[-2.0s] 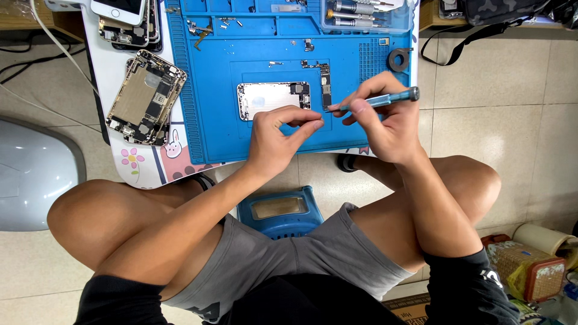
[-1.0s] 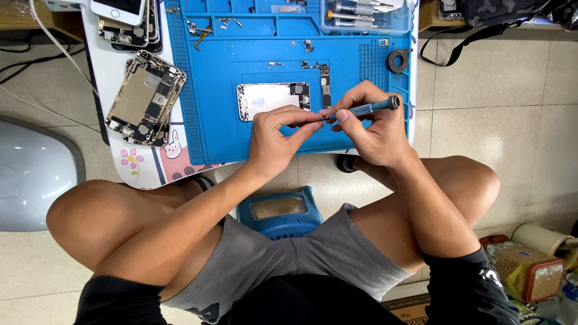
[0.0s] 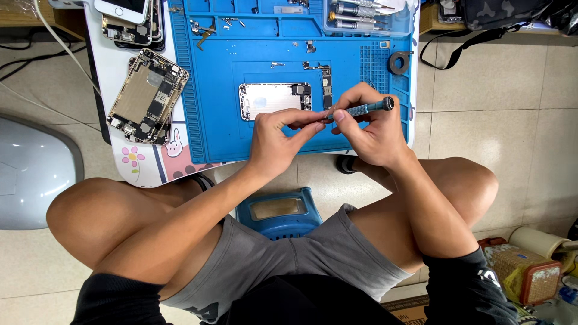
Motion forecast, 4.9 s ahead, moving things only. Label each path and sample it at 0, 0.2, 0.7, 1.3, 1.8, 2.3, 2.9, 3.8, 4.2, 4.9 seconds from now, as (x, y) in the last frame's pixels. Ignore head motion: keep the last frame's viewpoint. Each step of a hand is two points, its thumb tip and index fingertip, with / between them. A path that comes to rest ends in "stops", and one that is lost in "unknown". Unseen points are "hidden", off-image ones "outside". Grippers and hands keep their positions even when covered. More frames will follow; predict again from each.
blue precision screwdriver: (359, 111) (360, 109) (361, 109) (360, 110) (359, 110) (359, 104) (329, 95) (323, 95) stops
left hand: (322, 124)/(326, 114) (321, 125)/(325, 115) (321, 124)/(325, 117) (322, 123)/(326, 116) (322, 123)/(326, 116) (306, 131)/(305, 114) (309, 144)/(303, 108) stops
right hand: (333, 109)/(337, 114) (336, 107)/(338, 113) (334, 108)/(336, 112) (335, 109)/(338, 113) (335, 108)/(338, 114) (338, 99)/(340, 104) (314, 92)/(315, 96) (308, 93)/(310, 97) (305, 97)/(310, 97) (306, 91)/(308, 84)

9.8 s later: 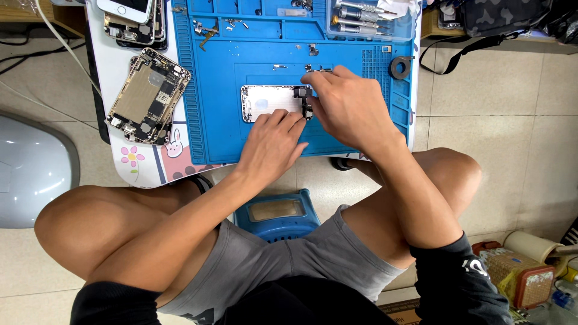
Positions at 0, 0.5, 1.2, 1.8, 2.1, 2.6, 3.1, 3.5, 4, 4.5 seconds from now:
blue precision screwdriver: hidden hidden hidden (354, 89) (364, 89) (369, 94) (383, 89) (369, 113) (296, 135) (294, 136)
left hand: (303, 144)/(304, 122) (295, 139)/(300, 119) (292, 137)/(298, 120) (293, 135)/(302, 114) (292, 129)/(301, 114) (281, 126)/(303, 114) (285, 119)/(301, 115) (296, 110)/(287, 115) (295, 113)/(291, 114) (290, 116)/(294, 116)
right hand: (311, 95)/(310, 84) (312, 94)/(311, 87) (317, 90)/(311, 73) (342, 84)/(341, 67) (353, 83)/(351, 67) (356, 89)/(354, 74) (373, 82)/(375, 68) (360, 112)/(364, 110) (287, 134)/(283, 130) (284, 136)/(282, 131)

